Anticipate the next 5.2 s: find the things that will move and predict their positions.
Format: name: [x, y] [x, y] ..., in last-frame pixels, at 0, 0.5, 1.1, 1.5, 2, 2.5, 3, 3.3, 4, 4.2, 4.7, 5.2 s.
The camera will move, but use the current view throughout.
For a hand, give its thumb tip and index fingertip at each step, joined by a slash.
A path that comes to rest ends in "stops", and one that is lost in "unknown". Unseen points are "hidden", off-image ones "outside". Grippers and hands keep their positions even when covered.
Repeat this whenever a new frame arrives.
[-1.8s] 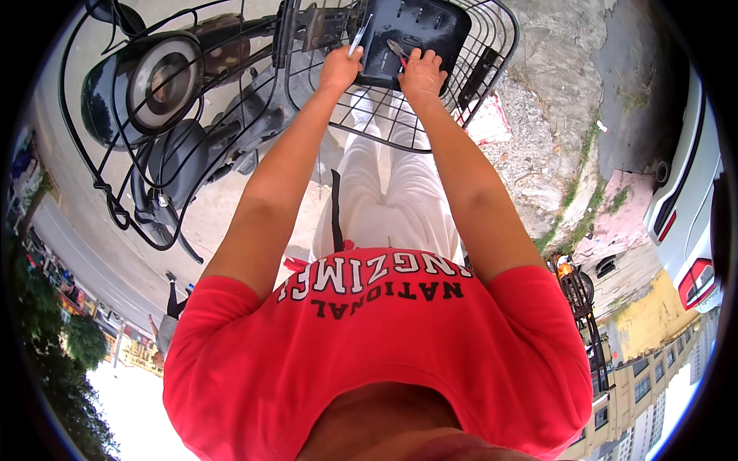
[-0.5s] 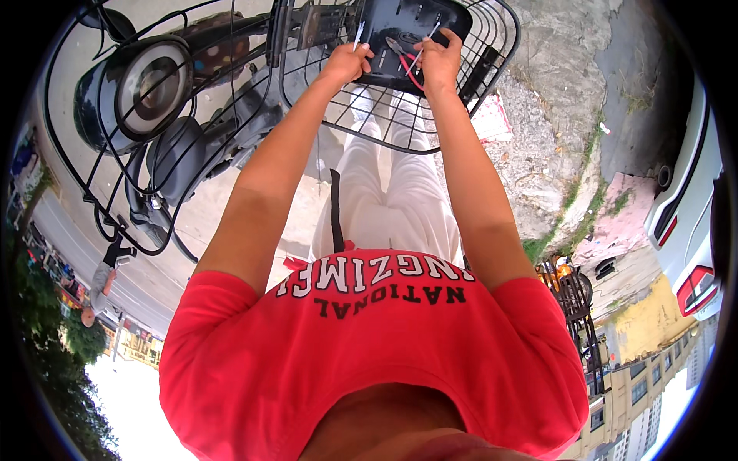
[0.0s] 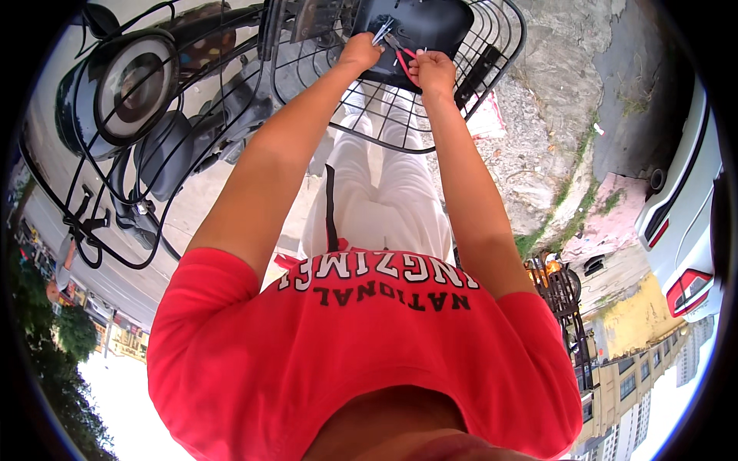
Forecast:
single white zip tie: [419, 53] [421, 39] [428, 23] [438, 15] [442, 21] [440, 16] [444, 15] [445, 17] [421, 32] stops
left hand: [382, 48]/[373, 47] [388, 52]/[378, 51] [394, 42]/[379, 51] [395, 42]/[380, 52] [393, 44]/[379, 54] [394, 43]/[379, 54] stops
right hand: [416, 53]/[417, 56] [420, 48]/[428, 52] [432, 43]/[435, 43] [446, 39]/[447, 37] [449, 37]/[453, 34] [451, 33]/[453, 33] [457, 34]/[457, 33] [456, 34]/[456, 32] [413, 22]/[411, 30] stops

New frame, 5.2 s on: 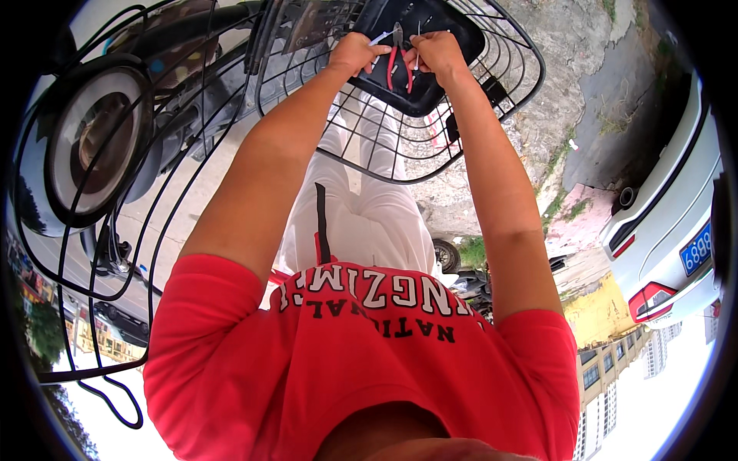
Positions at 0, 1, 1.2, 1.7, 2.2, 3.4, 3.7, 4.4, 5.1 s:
single white zip tie: [419, 47] [419, 46] [419, 44] [420, 29] hidden hidden hidden hidden hidden
right hand: [411, 37]/[408, 45] [411, 36]/[409, 46] [412, 33]/[409, 44] [414, 25]/[411, 39] [411, 21]/[412, 37] [417, 27]/[423, 27] [415, 19]/[423, 21] stops

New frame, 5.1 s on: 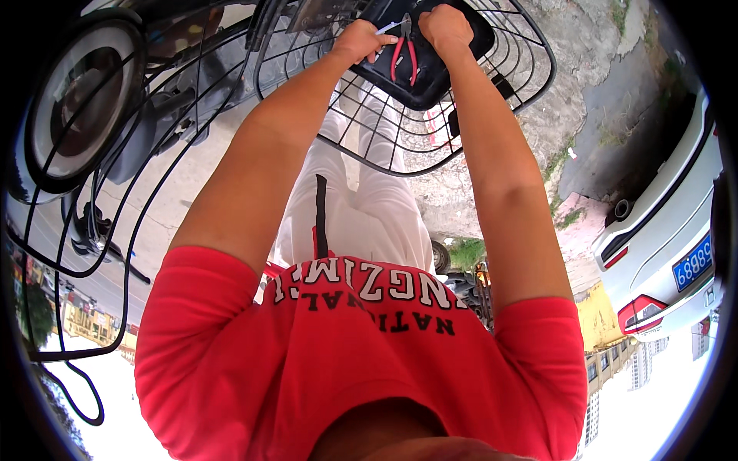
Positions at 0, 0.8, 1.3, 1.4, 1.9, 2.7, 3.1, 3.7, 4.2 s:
left hand: [396, 41]/[375, 50] [396, 40]/[375, 50] [396, 40]/[375, 49] [396, 40]/[375, 49] [394, 40]/[374, 49] [378, 42]/[376, 49] [376, 42]/[373, 49] [380, 40]/[371, 49] [385, 39]/[371, 49]
right hand: [426, 11]/[435, 16] [427, 16]/[434, 21] [438, 28]/[439, 26] [429, 25]/[433, 23] [414, 15]/[425, 10] [424, 12]/[422, 9] [420, 11]/[417, 11] [421, 17]/[419, 18] [429, 17]/[425, 17]

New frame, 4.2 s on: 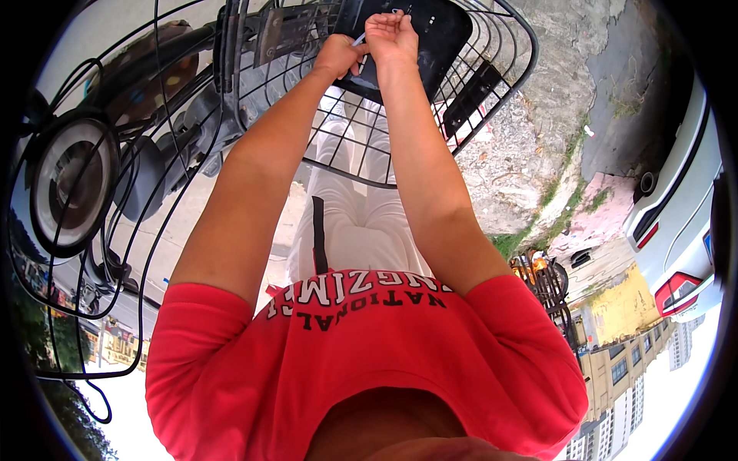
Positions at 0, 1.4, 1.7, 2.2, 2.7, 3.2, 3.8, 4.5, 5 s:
bunch of white zip ties: [359, 40] [361, 36] [361, 35] [351, 41] [340, 50] [344, 54] [342, 56] outside [379, 11]
left hand: [370, 47]/[358, 60] [374, 46]/[357, 59] [374, 44]/[360, 57] [363, 50]/[348, 62] [354, 56]/[346, 69] [362, 59]/[352, 69] [358, 62]/[348, 75] [493, 14]/[462, 35] [358, 24]/[354, 24]
right hand: [408, 15]/[403, 16] [405, 15]/[391, 25] [403, 9]/[385, 19] [489, 25]/[476, 25] [405, 24]/[394, 30] [420, 31]/[410, 34] [416, 11]/[402, 15] [377, 21]/[368, 25] [373, 21]/[367, 25]

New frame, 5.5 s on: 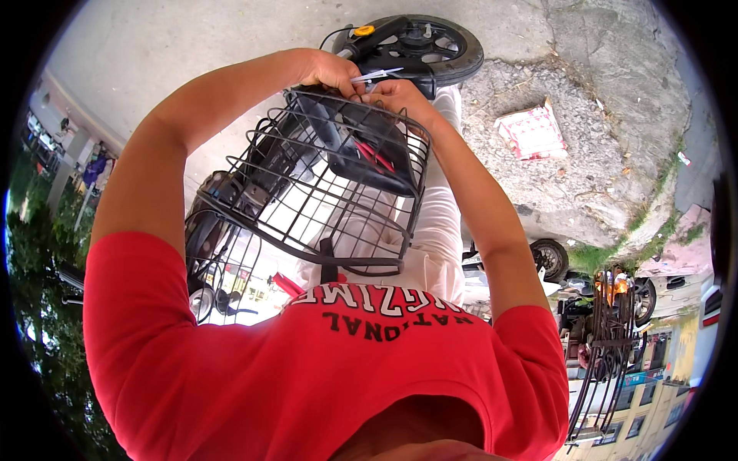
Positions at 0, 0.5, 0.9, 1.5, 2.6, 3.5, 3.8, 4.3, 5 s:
bunch of white zip ties: [372, 76] [377, 76] [376, 76] [376, 67] [385, 76] [381, 62] [387, 77] [382, 83] [359, 72]
left hand: [357, 106]/[358, 104] [358, 107]/[359, 106] [365, 105]/[364, 104] [370, 92]/[368, 90] [370, 94]/[372, 91] [376, 95]/[374, 96] [374, 109]/[372, 108] [367, 114]/[364, 112] [357, 79]/[342, 82]
right hand: [365, 101]/[368, 106] [369, 99]/[369, 97] [387, 102]/[384, 102] [377, 100]/[371, 99] [377, 101]/[370, 103] [385, 95]/[386, 93] [391, 106]/[394, 103] [387, 109]/[381, 104] [366, 107]/[357, 103]

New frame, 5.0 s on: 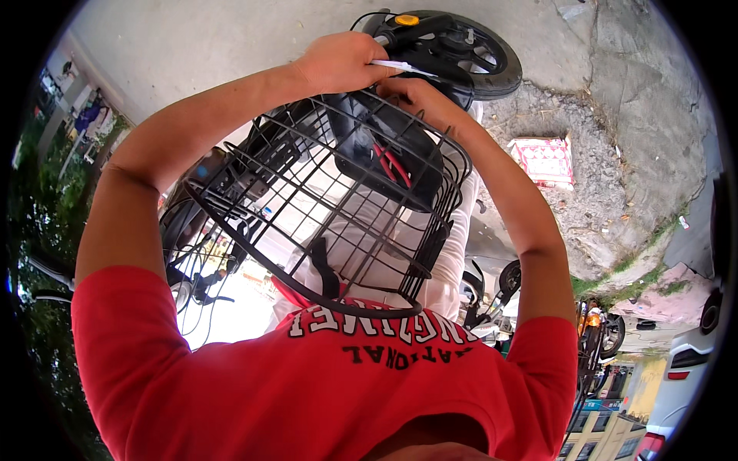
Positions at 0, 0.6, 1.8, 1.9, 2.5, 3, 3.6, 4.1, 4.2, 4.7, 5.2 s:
bunch of white zip ties: [397, 66] [405, 70] [419, 68] [410, 65] [294, 224] [380, 113] [372, 112] [373, 107] [372, 112] [377, 112] [385, 116]
left hand: [393, 74]/[374, 72] [401, 78]/[381, 74] [399, 76]/[381, 73] [398, 52]/[378, 53] [332, 212]/[343, 228] [401, 98]/[410, 117] [390, 101]/[406, 128] [388, 99]/[407, 129] [388, 101]/[408, 132] [399, 107]/[415, 141] [405, 109]/[419, 147]
right hand: [393, 104]/[384, 99] [411, 106]/[410, 103] [415, 108]/[399, 100] [417, 103]/[401, 94] [423, 89]/[416, 86] [419, 101]/[408, 96] [418, 103]/[408, 102] [421, 92]/[410, 99] [421, 95]/[409, 101] [433, 112]/[426, 108] [428, 110]/[419, 106]

